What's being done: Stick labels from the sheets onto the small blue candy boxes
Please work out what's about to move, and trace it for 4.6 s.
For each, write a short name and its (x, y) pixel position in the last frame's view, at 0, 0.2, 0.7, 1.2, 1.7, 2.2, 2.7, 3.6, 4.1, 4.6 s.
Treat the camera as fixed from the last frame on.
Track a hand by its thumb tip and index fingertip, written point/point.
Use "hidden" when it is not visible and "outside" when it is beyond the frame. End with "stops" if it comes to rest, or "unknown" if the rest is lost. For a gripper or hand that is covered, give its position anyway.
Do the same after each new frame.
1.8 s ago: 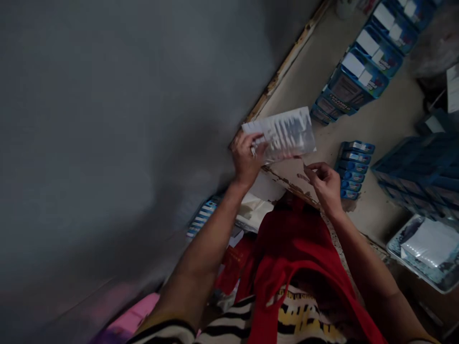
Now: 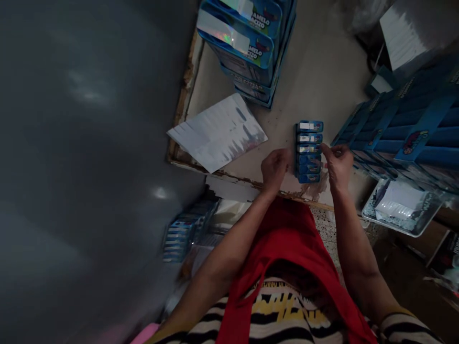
holographic label sheet: (219, 132) (219, 132) (219, 132) (219, 132) (221, 130) (225, 138) (234, 160) (244, 151) (230, 134) (230, 134)
label strip: (323, 165) (313, 169) (303, 161) (305, 159) hidden hidden hidden hidden (306, 159) (306, 159)
label strip: hidden hidden hidden hidden hidden hidden hidden (232, 169) (270, 180) (288, 186)
left hand: (290, 150)/(288, 152) (307, 165)/(302, 164) (298, 158)/(291, 163) (298, 157)/(294, 160) (201, 128)/(187, 116) (194, 133)/(197, 131) (202, 144)/(204, 148) (200, 138)/(208, 141) (248, 163)/(259, 163) (285, 188)/(290, 178)
right hand: (323, 141)/(331, 152) (314, 144)/(324, 154) (315, 157)/(324, 154) (315, 156)/(326, 154) (321, 157)/(329, 151) (215, 134)/(202, 121) (221, 155)/(214, 149) (228, 167)/(231, 165) (272, 173)/(275, 176) (293, 182)/(292, 182)

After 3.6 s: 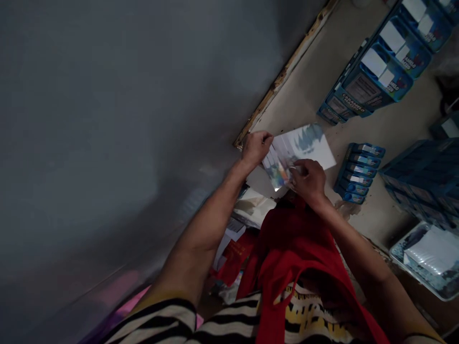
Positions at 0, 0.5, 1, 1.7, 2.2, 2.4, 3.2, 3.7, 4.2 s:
holographic label sheet: (298, 156) (292, 139) stops
label strip: (293, 170) (328, 190) (336, 200) (348, 201) (349, 191) (349, 188) (348, 186) (354, 188) (354, 188)
label strip: hidden hidden hidden hidden (351, 209) (350, 209) (358, 203) (360, 210) (348, 212)
left hand: (271, 137)/(274, 140) (317, 170)/(316, 172) (335, 201)/(338, 193) (344, 199)/(339, 195) (343, 189)/(338, 190) (342, 185)/(338, 186) unknown
right hand: (290, 167)/(292, 166) (332, 185)/(329, 188) (340, 198)/(336, 197) (355, 206)/(351, 209) (358, 192)/(356, 193) (358, 189)/(356, 190) (354, 183)/(364, 192) (377, 186)/(373, 197) (354, 208)/(360, 207)

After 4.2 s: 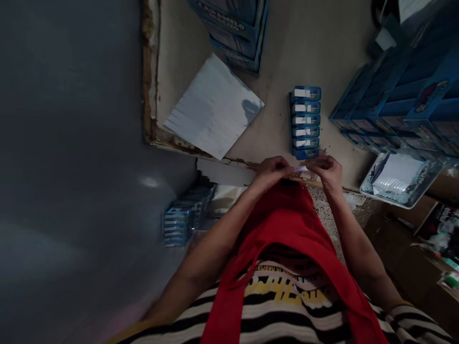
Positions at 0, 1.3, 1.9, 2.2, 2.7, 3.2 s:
holographic label sheet: (214, 106) (214, 106) (214, 146) (221, 164) (237, 172) (223, 138)
label strip: (301, 169) (301, 154) (301, 154) (301, 154) (301, 154) hidden
left hand: (296, 167)/(289, 170) (270, 142)/(267, 143) (189, 119)/(194, 120) (196, 132)/(197, 132) (214, 149)/(216, 150) (203, 121)/(199, 119)
right hand: (308, 163)/(316, 160) (315, 154)/(320, 149) (233, 120)/(225, 110) (204, 128)/(198, 119) (239, 158)/(243, 160) (287, 182)/(284, 182)

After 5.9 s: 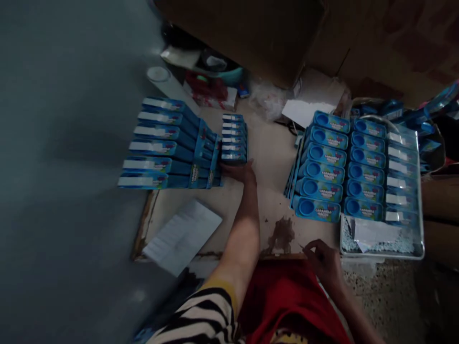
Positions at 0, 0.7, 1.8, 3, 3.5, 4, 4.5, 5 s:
pack of small blue candy boxes: (323, 166) (312, 162) (262, 229) (257, 227) stops
label strip: (299, 246) (304, 267) (261, 232) (245, 210) (253, 208) (247, 209) stops
label strip: hidden hidden (269, 255) hidden (258, 216) (242, 225) (239, 224) (246, 219)
left hand: (252, 158)/(236, 160) (314, 201)/(283, 181) (252, 255)/(245, 248) (236, 212)/(235, 216) (248, 209)/(247, 212) (242, 222)/(250, 221) (239, 222)/(237, 228) (246, 218)/(245, 222)
right hand: (305, 251)/(305, 256) (319, 284)/(317, 287) (265, 237)/(273, 237) (254, 204)/(258, 206) (258, 202)/(269, 201) (239, 202)/(258, 208) (252, 217)/(263, 213) (259, 213)/(267, 206)

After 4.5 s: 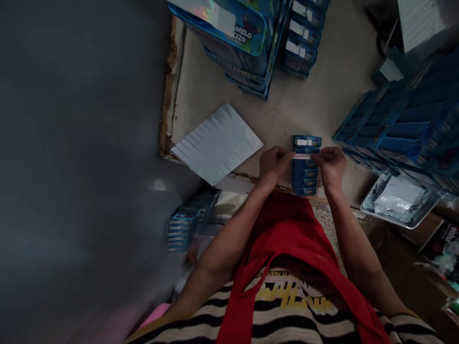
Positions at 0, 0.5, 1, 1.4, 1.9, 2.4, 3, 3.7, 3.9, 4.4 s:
holographic label sheet: (218, 143) (218, 143) (223, 140) (230, 142) (226, 148) (229, 157) (207, 148) (214, 150) stops
label strip: hidden hidden hidden hidden hidden hidden (257, 166) (301, 170) (300, 164) (302, 162)
label strip: hidden hidden hidden hidden hidden hidden hidden (306, 187) (305, 181) (310, 174)
left hand: (293, 152)/(289, 158) (293, 150)/(290, 154) (213, 127)/(196, 116) (205, 147)/(193, 138) (200, 137)/(207, 132) (215, 127)/(220, 126) (218, 126)/(217, 123) (294, 169)/(292, 172) (292, 162)/(291, 164) (297, 159)/(292, 158)
right hand: (313, 153)/(322, 152) (311, 151)/(323, 146) (320, 156)/(323, 146) (240, 152)/(229, 139) (221, 119)/(211, 105) (221, 128)/(213, 123) (254, 167)/(258, 165) (312, 169)/(311, 171) (309, 162)/(309, 164) (308, 159)/(321, 160)

